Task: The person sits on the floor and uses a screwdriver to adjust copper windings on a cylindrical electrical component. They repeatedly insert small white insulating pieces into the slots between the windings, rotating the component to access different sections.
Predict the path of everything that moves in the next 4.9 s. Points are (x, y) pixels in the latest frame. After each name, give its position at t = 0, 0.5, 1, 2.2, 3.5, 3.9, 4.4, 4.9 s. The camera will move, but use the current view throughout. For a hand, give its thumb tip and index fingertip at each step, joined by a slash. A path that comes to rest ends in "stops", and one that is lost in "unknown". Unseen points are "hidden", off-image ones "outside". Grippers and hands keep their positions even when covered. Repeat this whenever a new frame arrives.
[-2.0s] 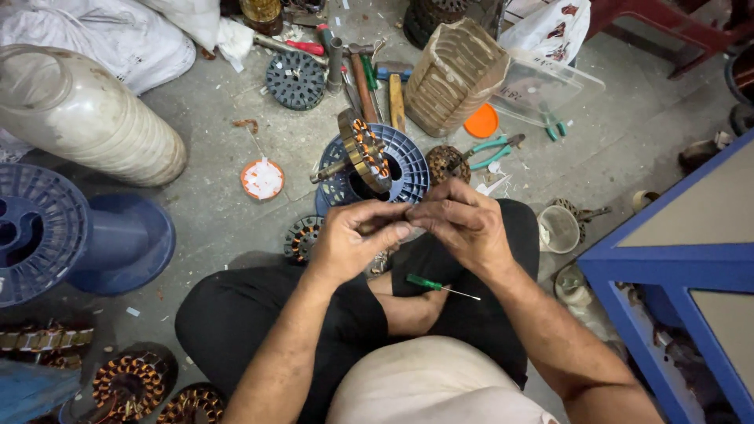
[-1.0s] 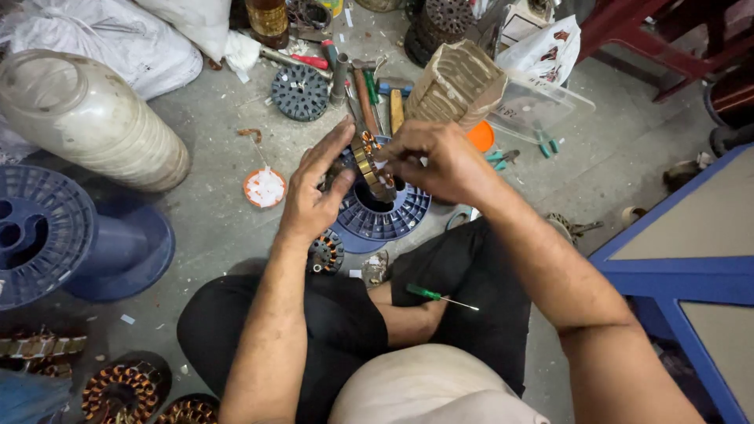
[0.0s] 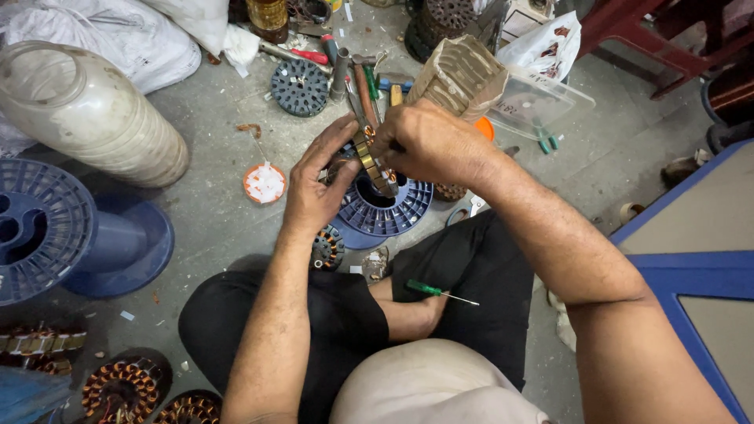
left hand: (359, 165)/(355, 124) (367, 177)/(356, 123) (369, 174)/(357, 123) (369, 175)/(355, 124) (361, 172)/(357, 160) (359, 170)/(356, 162) (360, 165)/(355, 154) (380, 187)/(347, 103)
right hand: (390, 156)/(383, 153) (391, 160)/(378, 152) (389, 163)/(379, 151) (387, 165)/(384, 153) (389, 166)/(386, 152) (386, 165)/(382, 158) (381, 159)/(377, 128) (435, 285)/(439, 257)

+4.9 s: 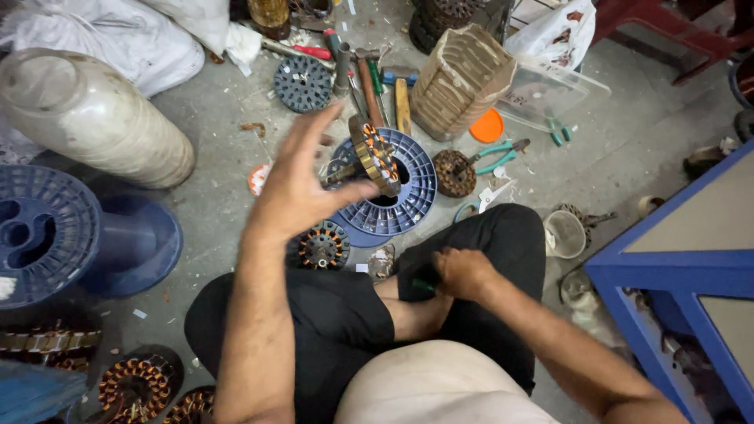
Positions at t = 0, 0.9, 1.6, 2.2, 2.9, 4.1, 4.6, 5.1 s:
green-handled screwdriver: (434, 289) (499, 192) (420, 227) (421, 202) (418, 168) (432, 253) (428, 245) (423, 235)
left hand: (371, 192)/(334, 108) (367, 182)/(353, 120) (366, 183)/(356, 126) (364, 184)/(354, 128) (377, 196)/(338, 153) (346, 202)/(338, 190) (263, 183)/(254, 178) (274, 197)/(266, 186)
right hand: (436, 288)/(439, 258) (452, 199)/(476, 182) (391, 195)/(405, 202) (394, 189)/(404, 188) (392, 171)/(408, 148) (446, 254)/(439, 246) (403, 266)/(392, 255) (385, 281)/(377, 277)

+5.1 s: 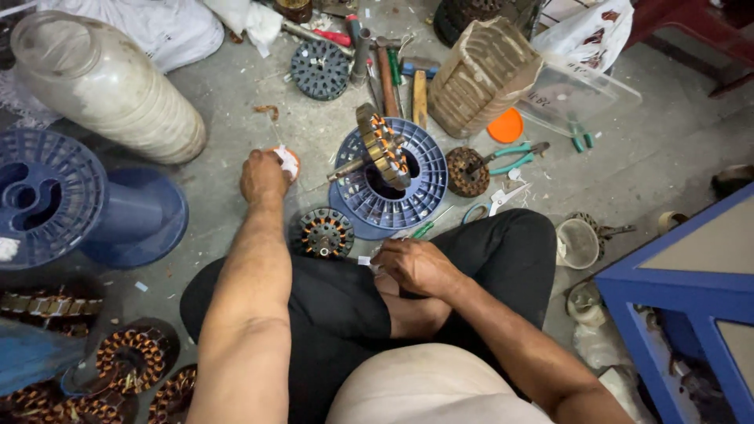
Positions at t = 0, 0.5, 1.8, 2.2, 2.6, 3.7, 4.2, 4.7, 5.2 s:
copper-wound stator with shaft: (383, 146) (383, 146) (383, 146) (383, 146) (375, 148) (376, 147) (375, 144) (378, 148) (368, 138)
small white insulating piece: hidden hidden (408, 202) (400, 186) (389, 152) (382, 149) (383, 150) (383, 152) hidden
left hand: (284, 174)/(277, 162) (286, 170)/(274, 161) (400, 207)/(398, 194) (387, 199)/(387, 183) (361, 158)/(361, 100) (369, 169)/(361, 101) (371, 164)/(362, 99) (368, 164)/(361, 147) (354, 156)/(352, 144)
right hand: (385, 269)/(376, 264) (389, 273)/(380, 266) (419, 216)/(422, 202) (413, 200)/(411, 177) (401, 164)/(391, 143) (398, 153)/(385, 138) (393, 159)/(384, 144) (395, 156)/(394, 144) (379, 160)/(382, 150)

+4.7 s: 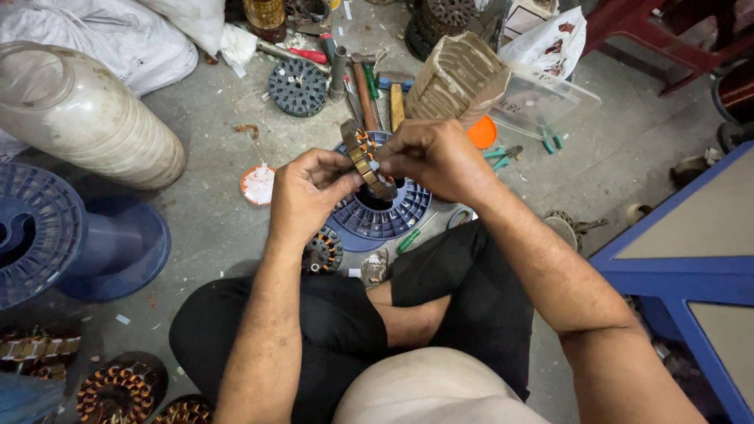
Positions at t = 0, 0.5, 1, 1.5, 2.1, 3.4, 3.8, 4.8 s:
copper-wound stator with shaft: (369, 161) (357, 152) (371, 158) (380, 174) stops
green-handled screwdriver: (418, 231) (418, 231) (418, 231) (418, 231) (418, 231) (418, 231) (410, 242) (449, 190)
left hand: (358, 178)/(349, 161) (342, 170)/(339, 159) (357, 178)/(357, 160) (362, 207)/(359, 190) (376, 210)/(360, 129) (368, 197)/(356, 128) stops
right hand: (385, 168)/(384, 157) (369, 173)/(372, 163) (379, 179)/(385, 151) (403, 183)/(399, 157) (430, 208)/(433, 205) (428, 237)/(426, 230) (420, 227)/(421, 227) (417, 196)/(435, 178)

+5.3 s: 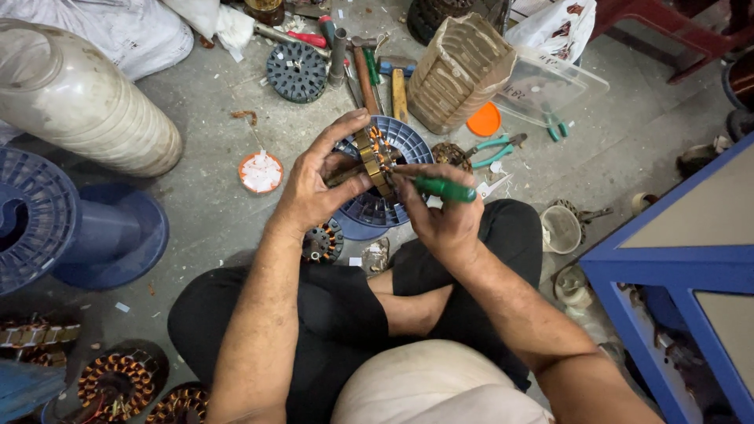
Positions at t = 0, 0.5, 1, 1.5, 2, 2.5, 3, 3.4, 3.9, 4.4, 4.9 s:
green-handled screwdriver: (426, 183) (449, 180) (431, 189) (404, 154) (407, 151) (408, 115) (401, 121) (487, 144) (464, 170) (444, 194) (425, 216)
left hand: (372, 184)/(363, 121) (371, 183)/(364, 122) (358, 179)/(340, 119) (389, 202)/(361, 166) (390, 197)/(360, 170) (390, 198)/(359, 173) (390, 197)/(359, 174) (263, 130)/(258, 129) (275, 164)/(263, 161) (262, 159)/(258, 156) (273, 132)/(264, 112)
right hand: (402, 181)/(427, 165) (417, 183)/(446, 167) (401, 185)/(420, 174) (387, 164)/(405, 126) (387, 162)/(400, 135) (389, 148)/(402, 90) (388, 153)/(403, 110) (469, 165)/(480, 145) (420, 205)/(416, 197) (422, 213)/(426, 196) (439, 206)/(440, 192)

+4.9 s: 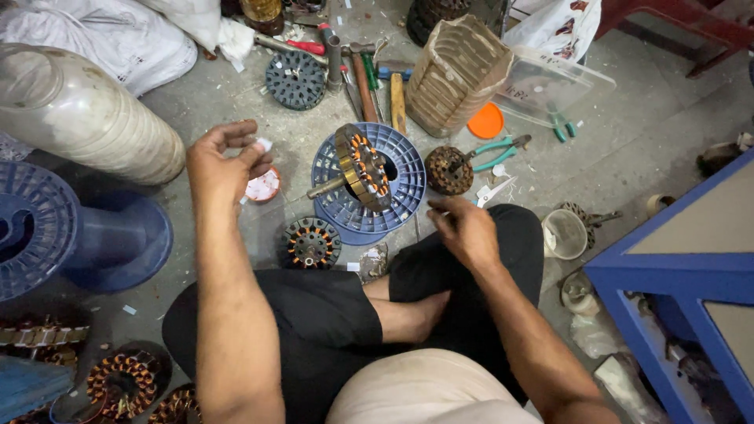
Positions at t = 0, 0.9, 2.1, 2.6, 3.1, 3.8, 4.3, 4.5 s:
small white insulating piece: (264, 145) (392, 210) (390, 182) (376, 187) (367, 180) hidden hidden hidden
left hand: (262, 147)/(254, 127) (385, 210)/(380, 200) (263, 177)/(263, 170) (284, 140)/(279, 127) (350, 195)/(348, 134) stops
right hand: (431, 215)/(433, 202) (404, 218)/(408, 205) (394, 193)/(393, 174) (387, 197)/(380, 176) (380, 189)/(370, 170) (376, 183)/(366, 167) stops

